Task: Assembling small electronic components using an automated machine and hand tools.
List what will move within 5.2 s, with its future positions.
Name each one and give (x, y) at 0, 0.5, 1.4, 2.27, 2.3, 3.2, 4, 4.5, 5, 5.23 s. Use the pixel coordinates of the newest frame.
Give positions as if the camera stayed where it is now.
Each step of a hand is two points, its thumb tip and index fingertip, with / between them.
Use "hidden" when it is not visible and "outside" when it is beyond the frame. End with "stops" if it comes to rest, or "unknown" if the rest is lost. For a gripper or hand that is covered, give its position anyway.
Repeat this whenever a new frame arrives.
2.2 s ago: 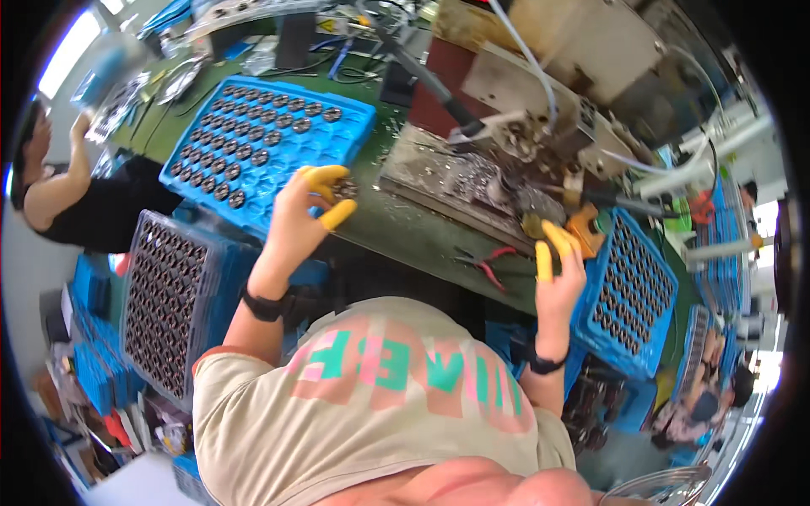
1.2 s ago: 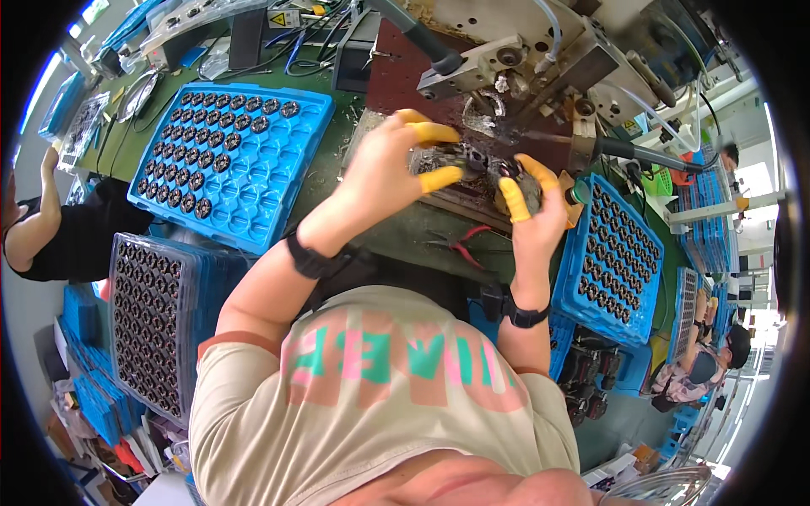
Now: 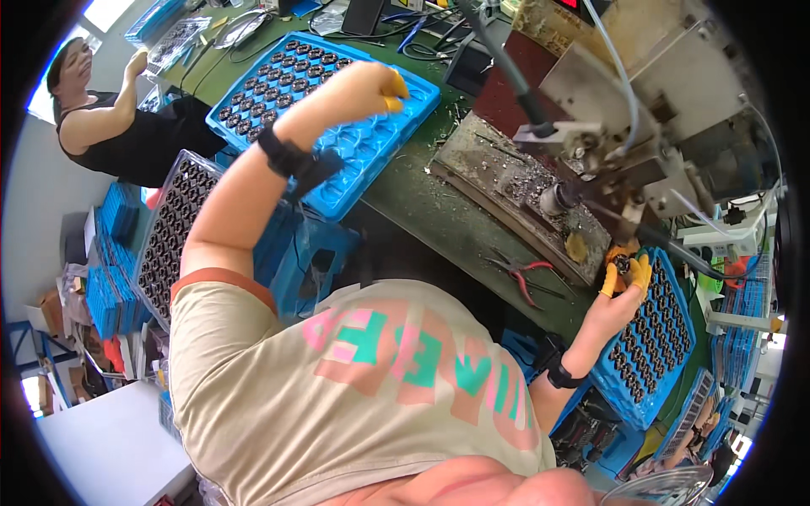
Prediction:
round black component: (621, 264) (693, 372) hidden hidden hidden hidden hidden hidden hidden hidden
round black component: (566, 196) (566, 196) (566, 196) (566, 196) (566, 196) (566, 196) (596, 270) (585, 264) (547, 223) (545, 221)
round black component: (384, 82) (376, 78) (380, 117) (336, 109) (337, 108) (429, 157) (561, 185) stops
left hand: (398, 109)/(404, 97) (375, 87)/(370, 71) (358, 112)/(397, 111) (324, 116)/(343, 109) (326, 115)/(345, 110) (428, 173)/(430, 141) (558, 213)/(563, 170) (562, 212)/(563, 171) (544, 186)/(560, 172) (547, 189)/(559, 175)
right hand: (615, 265)/(635, 263) (686, 377)/(699, 374) (678, 377)/(688, 368) (587, 298)/(604, 282) (587, 299)/(604, 283) (554, 226)/(586, 205) (580, 274)/(605, 265) (568, 271)/(590, 256) (526, 233)/(561, 209) (523, 230)/(559, 210)

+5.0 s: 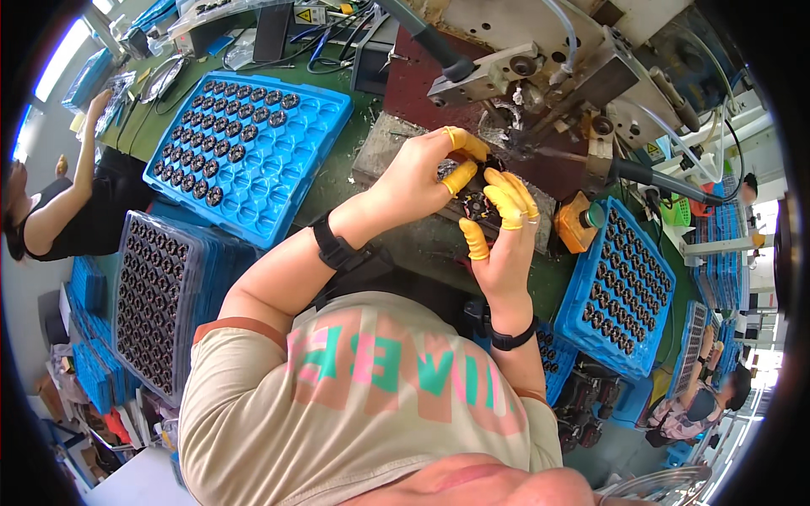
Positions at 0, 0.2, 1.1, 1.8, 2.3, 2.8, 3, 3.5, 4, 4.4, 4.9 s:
round black component: (476, 206) (473, 203) (474, 204) (475, 207) (523, 198) (569, 227) (621, 280) (662, 340) (646, 354) hidden hidden
round black component: (491, 166) (492, 166) (492, 166) (490, 166) (485, 169) (499, 171) (488, 166) (464, 155) (457, 151) (473, 157) (485, 165)
left hand: (470, 169)/(483, 150) (473, 171)/(483, 154) (481, 163)/(481, 148) (476, 169)/(486, 144) (477, 183)/(486, 161) (498, 197)/(502, 143) (471, 188)/(466, 146) (454, 167)/(459, 130) (449, 165)/(453, 127) (474, 184)/(469, 140) (481, 191)/(481, 147)
right hand: (461, 220)/(490, 188) (458, 218)/(489, 189) (455, 219)/(486, 191) (455, 221)/(484, 194) (491, 218)/(527, 193) (543, 240)/(574, 228) (588, 289)/(616, 281) (614, 335)/(645, 331) (634, 356)/(642, 356) (610, 316)/(621, 305) (539, 275)/(542, 261)

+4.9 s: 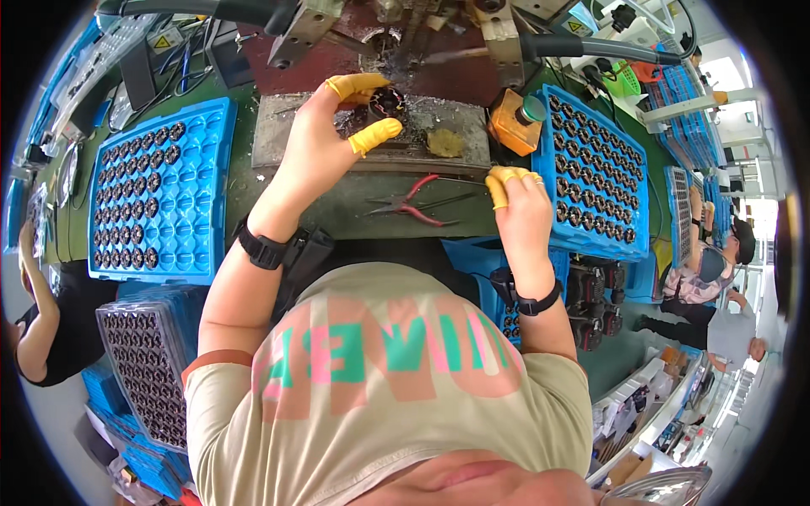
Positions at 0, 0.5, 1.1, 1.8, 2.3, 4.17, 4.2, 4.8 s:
black tweezers: (443, 201) (443, 201) (433, 219) (446, 165) (431, 163) (458, 110) (460, 109) (462, 124)
left hand: (393, 129)/(376, 85) (376, 134)/(363, 94) (402, 214)/(406, 191) (323, 120)/(319, 95) (343, 101)/(335, 77) (392, 127)/(376, 102) (393, 127)/(376, 101) (396, 133)/(377, 103)
right hand: (496, 191)/(493, 175) (505, 147)/(511, 134) (451, 255)/(459, 210) (447, 185)/(460, 163) (427, 187)/(438, 163) (439, 110)/(431, 102) (436, 111)/(430, 102) (436, 122)/(428, 109)

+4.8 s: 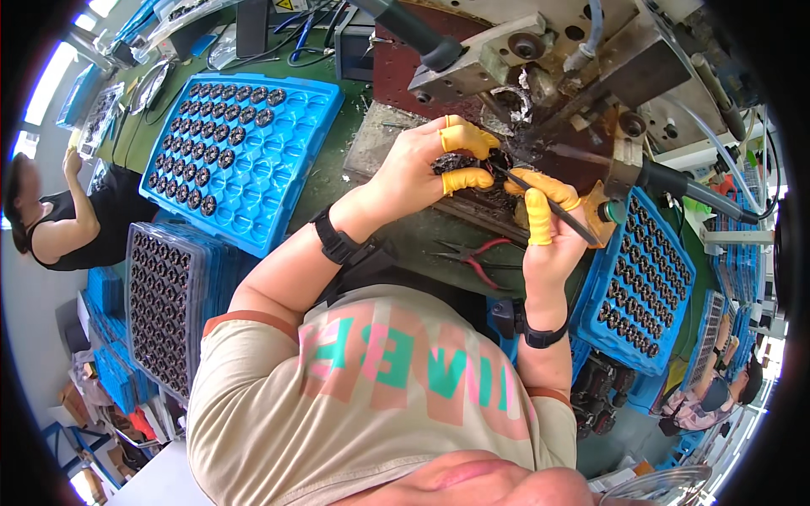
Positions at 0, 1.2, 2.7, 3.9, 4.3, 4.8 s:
black tweezers: (552, 206) hidden hidden (524, 264) stops
left hand: (488, 189)/(482, 155) (503, 173)/(491, 132) (476, 161)/(486, 139) (502, 183)/(502, 143) (443, 183)/(442, 116) (196, 173)/(191, 159)
right hand: (529, 195)/(526, 179) (565, 243)/(579, 229) (486, 166)/(498, 153) (575, 217)/(598, 209) (594, 221)/(616, 207) (621, 235)/(620, 212)

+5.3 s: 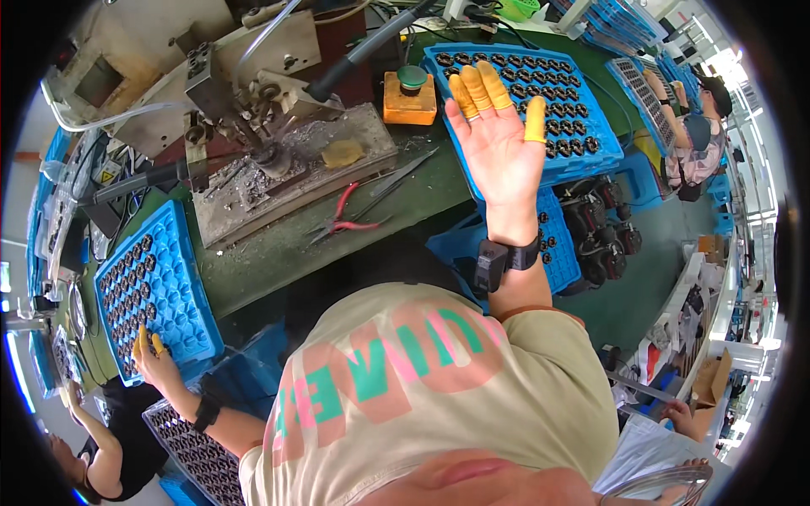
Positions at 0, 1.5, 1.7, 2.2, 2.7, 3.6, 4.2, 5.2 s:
round black component: (265, 151) (265, 151) (265, 151) (265, 151) (265, 151) (265, 151) (283, 143) (381, 155)
round black component: (152, 344) (143, 304) (163, 273) hidden hidden (193, 280) (191, 280) (266, 151)
left hand: (152, 338)/(141, 327) (162, 307)/(147, 295) (185, 288)/(168, 269) (181, 277)/(170, 269) (187, 268)/(178, 263) (224, 275)/(202, 264) (226, 277)/(203, 266) (297, 159)/(264, 142)
right hand: (543, 100)/(485, 67) (405, 177)/(402, 167) (404, 181)/(401, 170) (380, 185)/(386, 174) (371, 182)/(377, 176) (354, 169)/(356, 136) (302, 164)/(303, 125) (383, 177)/(396, 139)

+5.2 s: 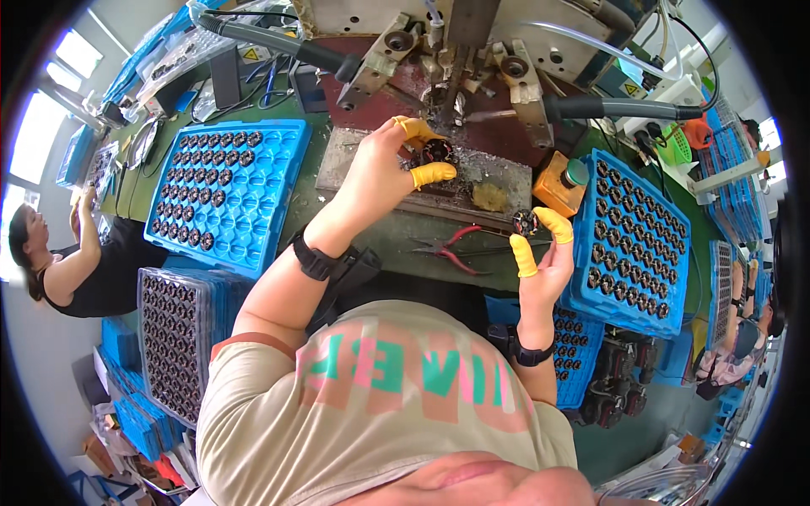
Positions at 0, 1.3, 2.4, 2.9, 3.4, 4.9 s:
round black component: (525, 224) (659, 309) hidden hidden hidden hidden
round black component: (438, 152) (403, 141) (332, 211) (333, 216) stops
yellow-brown sponge: (490, 197) (490, 197) (490, 197) (490, 197) (486, 192) (496, 140)
left hand: (453, 175)/(433, 138) (398, 150)/(399, 118) (347, 220)/(326, 198) (347, 223)/(326, 203) stops
right hand: (508, 237)/(537, 215) (661, 311)/(663, 304) (569, 263)/(571, 249) (532, 263)/(532, 246) (497, 204)/(504, 185) (508, 142)/(500, 130)

